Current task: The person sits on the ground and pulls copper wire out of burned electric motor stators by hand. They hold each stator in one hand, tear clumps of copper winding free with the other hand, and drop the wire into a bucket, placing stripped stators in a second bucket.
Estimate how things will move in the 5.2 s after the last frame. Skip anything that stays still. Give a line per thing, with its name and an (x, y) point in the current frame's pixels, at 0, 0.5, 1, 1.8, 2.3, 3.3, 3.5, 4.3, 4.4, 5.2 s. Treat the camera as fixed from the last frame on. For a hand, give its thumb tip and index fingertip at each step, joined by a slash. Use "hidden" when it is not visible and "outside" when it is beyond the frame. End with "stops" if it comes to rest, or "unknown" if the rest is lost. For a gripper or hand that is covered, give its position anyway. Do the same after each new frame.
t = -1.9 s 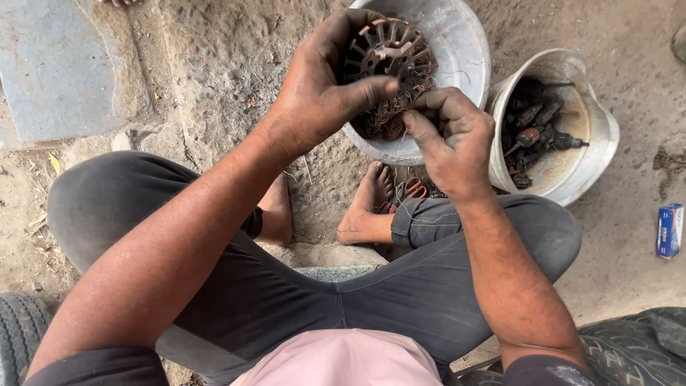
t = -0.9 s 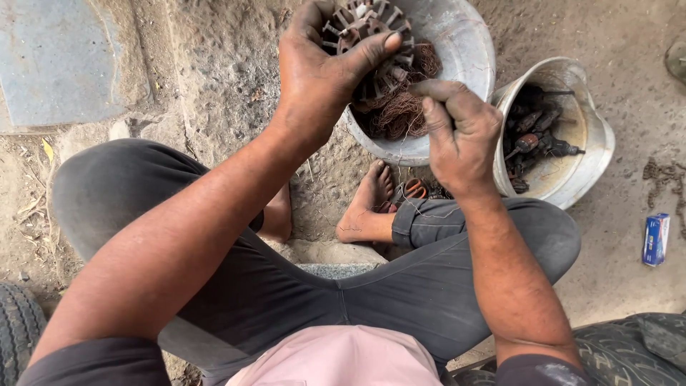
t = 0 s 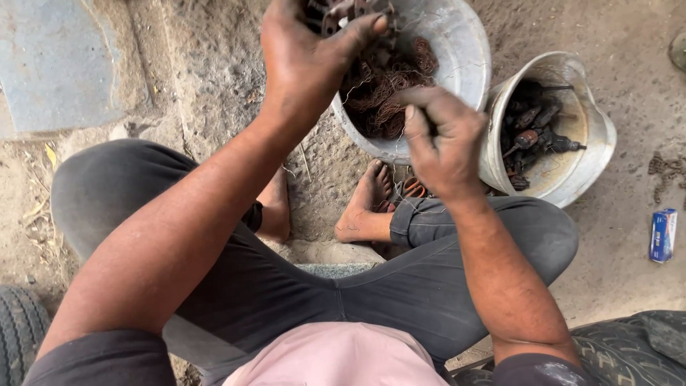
round slotted motor stator: (354, 24) (339, 10) (343, 12) (350, 27) (367, 26) (337, 24) (352, 27) (355, 34) (358, 34) (367, 55)
clump of copper wire: (386, 96) (385, 95) (383, 90) (386, 91) (401, 100) (376, 87) (380, 88) (383, 92) (383, 104) (386, 110)
left hand: (384, 24)/outside (377, 20)/outside (383, 27)/outside (365, 11)/(344, 5) (395, 52)/outside (360, 15)/(333, 0) (384, 35)/outside (376, 41)/(341, 8) (378, 40)/(343, 4) (383, 50)/(356, 27)
right hand: (418, 102)/(405, 96) (442, 88)/(430, 85) (420, 98)/(408, 96) (413, 92)/(404, 93) (429, 82)/(416, 81) (402, 102)/(391, 102) (401, 100)/(393, 94) (394, 103)/(389, 105) (395, 102)/(390, 90) (397, 95)/(384, 101)

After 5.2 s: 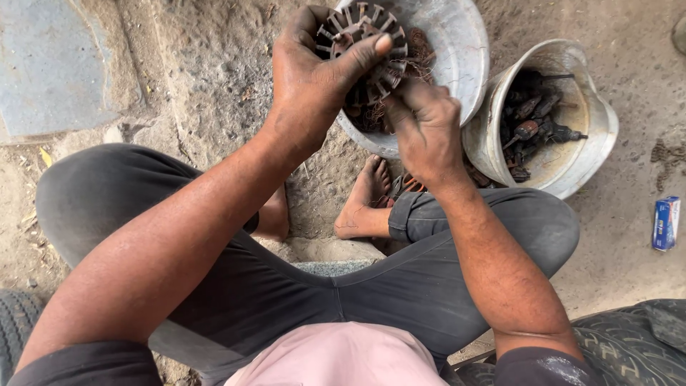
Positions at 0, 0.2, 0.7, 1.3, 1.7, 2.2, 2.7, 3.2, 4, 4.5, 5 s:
round slotted motor stator: (362, 48) (348, 24) (355, 27) (357, 30) (355, 29) (357, 24) (350, 22) (361, 35) (347, 25) (348, 24) (341, 20)
clump of copper wire: (384, 105) (382, 84) (378, 87) (378, 88) (382, 80) (383, 88) (383, 95) (382, 96) (376, 88) (386, 98) (382, 90)
left hand: (379, 43)/(350, 18) (377, 33)/outside (378, 30)/outside (383, 42)/outside (380, 40)/(344, 1) (385, 38)/outside (381, 36)/outside (386, 50)/(353, 10) (373, 32)/outside (381, 33)/outside (373, 21)/outside
right hand: (395, 89)/(381, 95) (394, 101)/(380, 105) (391, 97)/(389, 87) (388, 99)/(384, 92) (397, 100)/(385, 106) (395, 95)/(390, 97) (419, 79)/(405, 82) (407, 83)/(397, 84) (400, 84)/(396, 91) (421, 75)/(409, 77) (421, 80)/(408, 84)

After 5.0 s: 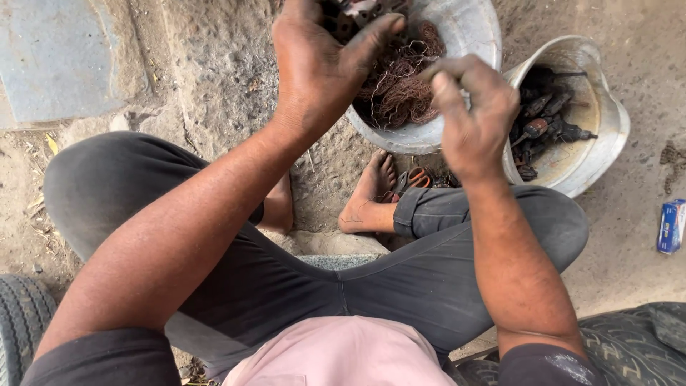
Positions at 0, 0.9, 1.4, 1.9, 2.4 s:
left hand: (394, 16)/outside (389, 14)/outside (391, 14)/(369, 1) (387, 8)/(370, 3) (391, 17)/(369, 8)
right hand: (438, 76)/(425, 81) (397, 101)/(395, 84) (399, 104)/(389, 108) (437, 93)/(423, 101) (421, 69)/(411, 65)

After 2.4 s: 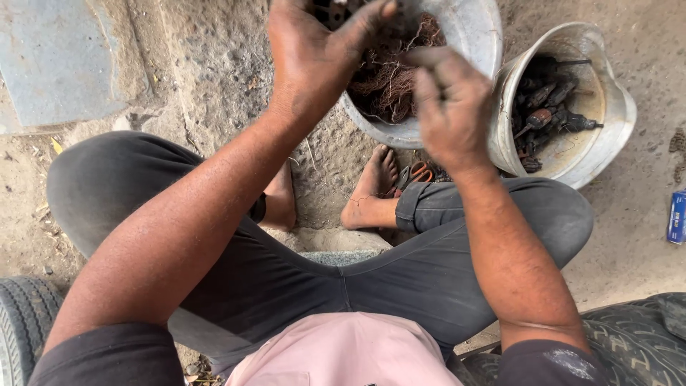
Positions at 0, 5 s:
clump of copper wire: (390, 75) (392, 92)
right hand: (418, 61)/(408, 58) (422, 89)/(426, 99)

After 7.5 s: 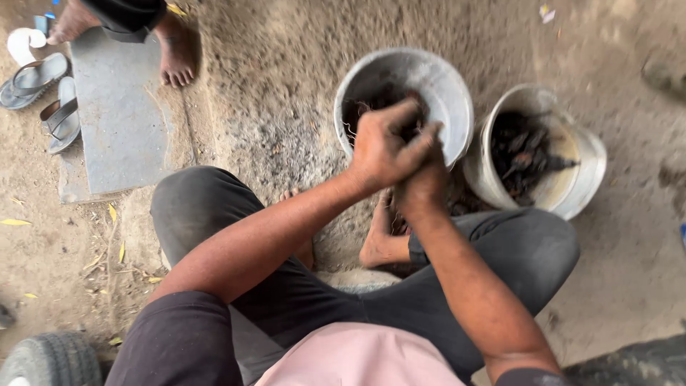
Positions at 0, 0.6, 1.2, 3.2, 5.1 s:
clump of copper wire: (412, 131) (397, 124) (403, 148) (414, 146) (486, 176)
left hand: (434, 126)/(417, 122) (394, 91)/(382, 109) (402, 149)/(403, 129) (383, 148)/(378, 143) (380, 172)/(375, 175)
right hand: (430, 123)/(414, 113) (371, 159)/(355, 136) (379, 153)/(395, 139) unknown

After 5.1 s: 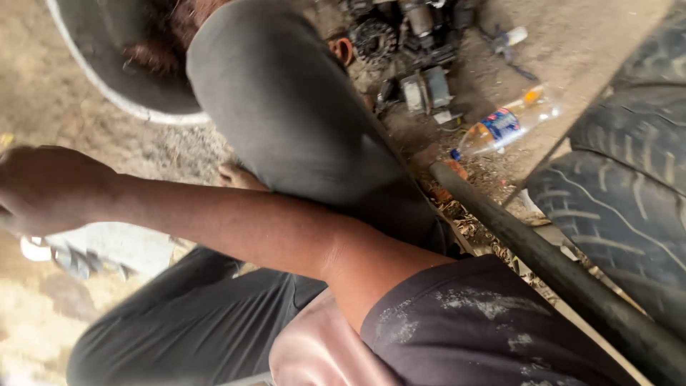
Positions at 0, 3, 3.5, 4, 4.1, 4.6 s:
left hand: (116, 176)/(125, 180) (3, 245)/(22, 263) (43, 217)/(28, 203) (3, 230)/(49, 222) (3, 231)/(51, 216) (125, 147)/(116, 138)

